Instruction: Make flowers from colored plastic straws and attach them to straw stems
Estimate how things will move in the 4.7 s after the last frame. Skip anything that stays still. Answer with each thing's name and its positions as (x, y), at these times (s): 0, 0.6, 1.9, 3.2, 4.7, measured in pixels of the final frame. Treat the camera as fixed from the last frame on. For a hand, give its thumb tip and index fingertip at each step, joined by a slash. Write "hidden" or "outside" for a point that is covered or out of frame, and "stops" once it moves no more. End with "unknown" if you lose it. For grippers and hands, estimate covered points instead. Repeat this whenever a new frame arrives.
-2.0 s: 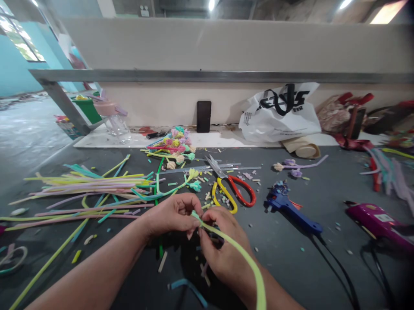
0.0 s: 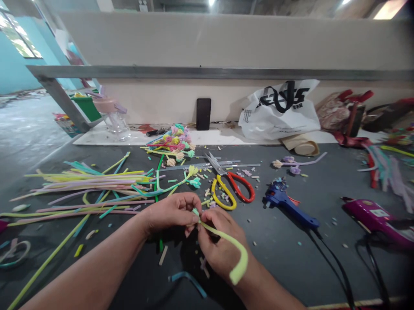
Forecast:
pale green straw flower with yellow-green stem: (215, 231) (216, 222) (217, 225) (218, 224) (216, 213)
right hand: (205, 222)/(200, 226) (207, 217)/(207, 223) (207, 219)/(203, 221) (208, 219)/(203, 219) (207, 213)/(210, 214)

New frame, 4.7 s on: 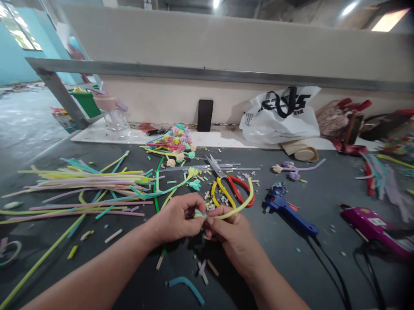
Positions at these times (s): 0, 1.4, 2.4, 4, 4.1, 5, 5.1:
pale green straw flower with yellow-green stem: (217, 217) (213, 210) (191, 196) (227, 177) (226, 177) (225, 182) (226, 180)
left hand: (202, 222)/(203, 216) (201, 212)/(200, 207) (198, 201)/(196, 196) (232, 186)/(232, 194) unknown
right hand: (207, 218)/(210, 218) (208, 215)/(210, 207) (203, 200)/(200, 209) (237, 182)/(233, 185) (235, 184)/(231, 186) (231, 189)/(230, 192) (232, 189)/(231, 191)

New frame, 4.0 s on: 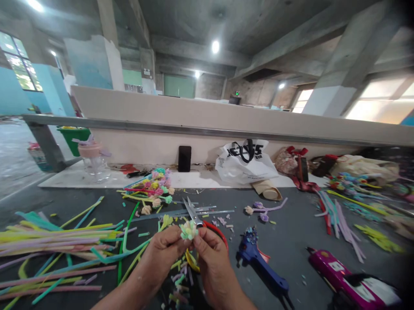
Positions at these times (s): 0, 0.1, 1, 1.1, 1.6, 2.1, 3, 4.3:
pale green straw flower with yellow-green stem: (188, 231) (187, 231) (185, 237) (186, 236) (182, 230) (187, 236) (178, 226) (195, 206)
right hand: (195, 238)/(192, 240) (193, 239)/(191, 241) (189, 246)/(189, 248) (189, 246)/(190, 248) (197, 236)/(192, 219) (192, 237)/(189, 220) (203, 223)/(203, 211) (198, 228)/(201, 206)

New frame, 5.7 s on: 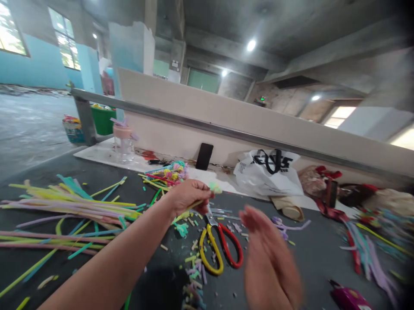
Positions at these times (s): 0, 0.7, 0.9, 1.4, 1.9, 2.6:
pale green straw flower with yellow-green stem: (213, 189) (225, 218) (224, 219) (226, 218) (226, 219) (228, 211)
left hand: (216, 194)/(210, 200) (226, 226)/(216, 231) (222, 224)/(214, 231) (221, 223)/(216, 230) (230, 222)/(221, 233) (226, 214)/(222, 223)

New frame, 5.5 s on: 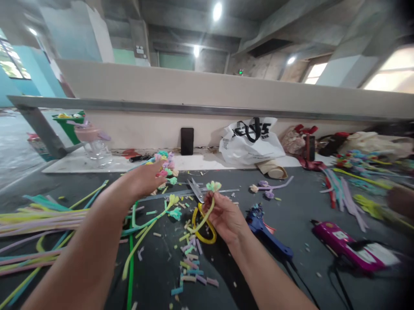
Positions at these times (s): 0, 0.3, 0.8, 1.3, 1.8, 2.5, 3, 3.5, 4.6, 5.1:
pale green straw flower with yellow-green stem: (213, 201) (214, 203) (211, 210) (203, 214) (200, 211) (204, 211) (199, 214) (199, 215) (209, 196) (187, 211)
left hand: (171, 177)/(171, 162) (201, 188)/(204, 181) (207, 200)/(219, 186) (203, 205)/(211, 200) (201, 202)/(207, 200) (203, 208)/(210, 187) (197, 206)/(204, 203) (196, 206)/(209, 204) (202, 196)/(204, 194) (193, 218)/(196, 224)
right hand: (213, 195)/(213, 195) (214, 197)/(214, 196) (212, 202)/(210, 203) (203, 207)/(201, 209) (201, 205)/(199, 207) (205, 205)/(205, 207) (200, 208)/(200, 212) (201, 211)/(200, 211) (210, 200)/(211, 204) (190, 218)/(192, 222)

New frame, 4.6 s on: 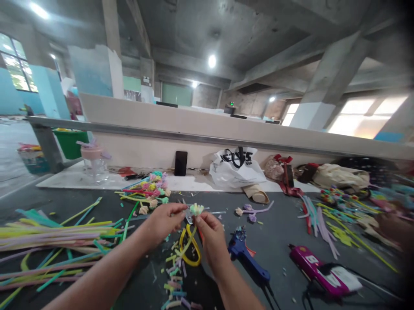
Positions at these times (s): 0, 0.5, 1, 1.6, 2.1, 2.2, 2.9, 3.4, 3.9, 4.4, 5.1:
pale green straw flower with yellow-green stem: (195, 214) (175, 226) (159, 230) (160, 230) (164, 230) (167, 231) (171, 234) stops
blue hot glue gun: (247, 257) (247, 257) (247, 257) (243, 248) (204, 276) (201, 278) (197, 277) (198, 275) (200, 273) (199, 272) (203, 273)
left hand: (189, 213)/(191, 212) (179, 232)/(182, 239) (162, 226)/(162, 225) (162, 229)/(168, 223) (168, 233)/(174, 228) (170, 235)/(175, 230) (176, 238)/(182, 242) (177, 240)/(180, 248) (176, 240)/(179, 249) (176, 238)/(179, 247) (175, 237)/(173, 248)
right hand: (196, 217)/(196, 222) (177, 233)/(179, 237) (172, 246)/(173, 228) (252, 257)/(248, 239) (203, 285)/(197, 265) (200, 288)/(192, 270) (195, 290)/(187, 282) (194, 286)/(191, 286) (194, 285)/(194, 292) stops

